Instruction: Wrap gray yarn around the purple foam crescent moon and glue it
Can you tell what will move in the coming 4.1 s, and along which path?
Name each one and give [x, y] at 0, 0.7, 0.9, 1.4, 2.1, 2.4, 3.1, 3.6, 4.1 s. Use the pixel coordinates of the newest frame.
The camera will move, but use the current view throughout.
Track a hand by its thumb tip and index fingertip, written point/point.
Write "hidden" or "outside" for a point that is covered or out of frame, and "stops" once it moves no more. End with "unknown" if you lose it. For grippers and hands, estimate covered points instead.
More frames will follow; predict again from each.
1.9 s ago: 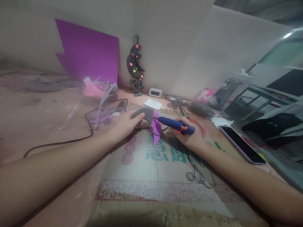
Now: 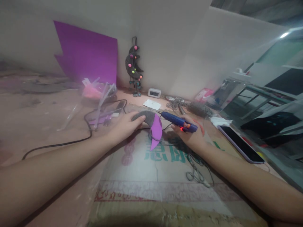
purple foam crescent partly wrapped in gray yarn: [155, 122] [155, 123] [157, 127] [158, 128] [158, 128] [158, 128] [156, 124] [154, 118] [155, 119]
blue hot glue gun: [180, 122] [194, 111] [194, 104] [162, 97] [158, 100] stops
left hand: [146, 116]/[142, 125] [147, 119]/[145, 125] [150, 124]/[151, 126] [150, 125]/[151, 128] [150, 125]/[151, 128] [150, 125]/[152, 127] [149, 120]/[146, 126] [147, 117]/[142, 122] [148, 116]/[142, 125]
right hand: [172, 125]/[175, 123] [187, 112]/[180, 119] [189, 106]/[182, 113] [159, 99]/[159, 102] [173, 95]/[175, 89] unknown

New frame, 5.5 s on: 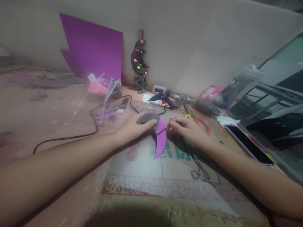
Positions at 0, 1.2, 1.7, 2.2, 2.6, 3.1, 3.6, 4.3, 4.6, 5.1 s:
purple foam crescent partly wrapped in gray yarn: [159, 124] hidden [161, 128] [162, 135] [163, 138] [164, 139] [164, 129] [163, 124] stops
right hand: [169, 123]/[168, 130] [168, 126]/[165, 117] [169, 124]/[170, 126] [170, 124]/[170, 127] [169, 125]/[170, 128] [169, 125]/[171, 129] [173, 121]/[168, 121] [167, 127]/[170, 139] [165, 129]/[167, 141] [165, 128]/[165, 135]

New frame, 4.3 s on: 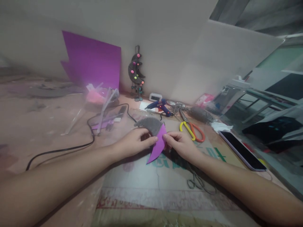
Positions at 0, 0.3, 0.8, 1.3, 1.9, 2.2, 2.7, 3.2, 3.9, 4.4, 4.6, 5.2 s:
purple foam crescent partly wrapped in gray yarn: [159, 132] [158, 134] [157, 133] [160, 139] [159, 138] [160, 138] [160, 137] [160, 138] [160, 138] [161, 138] [160, 136] [163, 130]
left hand: [158, 139]/[152, 142] [157, 134]/[146, 144] [153, 128]/[147, 139] [157, 135]/[150, 143] [157, 139]/[152, 142] [157, 139]/[151, 143] [155, 139]/[155, 142] [156, 138]/[154, 142] [154, 133]/[155, 135] [154, 134]/[158, 134] [154, 133]/[156, 135] [145, 123]/[144, 132]
right hand: [162, 135]/[166, 148] [161, 138]/[163, 150] [161, 137]/[161, 144] [159, 138]/[159, 139] [161, 135]/[162, 140] [162, 133]/[164, 140] [162, 132]/[165, 138] [162, 133]/[163, 139] [161, 133]/[164, 139] [162, 132]/[165, 139] [162, 132]/[165, 139] [165, 127]/[167, 134]

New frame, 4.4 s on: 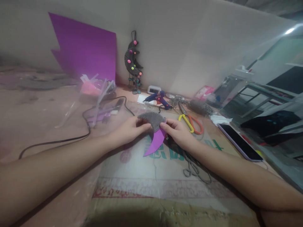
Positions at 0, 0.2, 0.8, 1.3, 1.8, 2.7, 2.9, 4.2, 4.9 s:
purple foam crescent partly wrapped in gray yarn: [158, 129] [158, 128] [161, 122] [159, 123] [158, 123] [158, 124] [158, 124] [152, 130] [152, 131]
left hand: [152, 126]/[155, 126] [151, 124]/[154, 127] [143, 114]/[141, 124] [146, 117]/[143, 125] [147, 117]/[146, 124] [148, 120]/[150, 120] [149, 121]/[151, 120] [150, 123]/[145, 128] [150, 124]/[145, 130]
right hand: [160, 124]/[162, 131] [159, 123]/[163, 131] [163, 119]/[165, 126] [162, 120]/[164, 127] [161, 120]/[164, 127] [161, 121]/[163, 128] [161, 121]/[163, 128] [162, 123]/[158, 123] [161, 122]/[161, 121]

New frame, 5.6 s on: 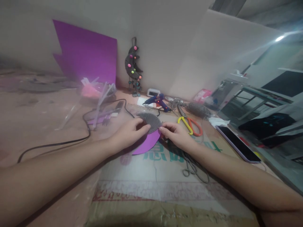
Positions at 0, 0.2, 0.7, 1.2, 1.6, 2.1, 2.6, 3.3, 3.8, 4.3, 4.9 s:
purple foam crescent partly wrapped in gray yarn: [153, 132] [153, 132] [153, 132] [154, 133] [154, 133] [154, 130] [153, 129] [156, 129] [157, 126] stops
left hand: [151, 125]/[146, 132] [151, 126]/[146, 133] [151, 126]/[146, 133] [152, 127]/[149, 133] [152, 127]/[149, 132] [151, 125]/[145, 132] [150, 124]/[145, 132] [153, 129]/[147, 135] [152, 128]/[151, 132] [153, 129]/[150, 133] [153, 129]/[153, 131]
right hand: [158, 128]/[160, 135] [159, 128]/[161, 135] [159, 127]/[160, 135] [160, 125]/[162, 133] [162, 123]/[163, 133] [162, 122]/[164, 131] [158, 128]/[161, 131] [159, 127]/[161, 135] [160, 126]/[164, 135] [157, 131]/[156, 135] [158, 130]/[158, 136]

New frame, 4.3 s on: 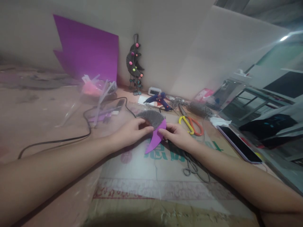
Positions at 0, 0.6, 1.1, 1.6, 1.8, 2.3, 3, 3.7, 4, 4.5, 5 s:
purple foam crescent partly wrapped in gray yarn: [159, 125] [159, 125] [159, 126] [158, 127] [159, 127] [159, 129] [161, 128] [161, 128] [161, 128] [160, 131] [166, 123]
left hand: [154, 127]/[151, 132] [154, 128]/[153, 130] [154, 128]/[152, 130] [153, 128]/[152, 125] [153, 128]/[152, 126] [155, 132]/[155, 130] [155, 130]/[155, 131] [154, 129]/[154, 133] [155, 132]/[155, 136] [152, 132]/[152, 136] [146, 125]/[146, 130]
right hand: [158, 130]/[157, 134] [159, 129]/[159, 135] [158, 131]/[159, 137] [157, 132]/[157, 138] [157, 133]/[157, 138] [157, 134]/[157, 139] [158, 132]/[158, 138] [158, 132]/[159, 133] [159, 129]/[162, 133] [157, 131]/[161, 134] [164, 121]/[168, 127]

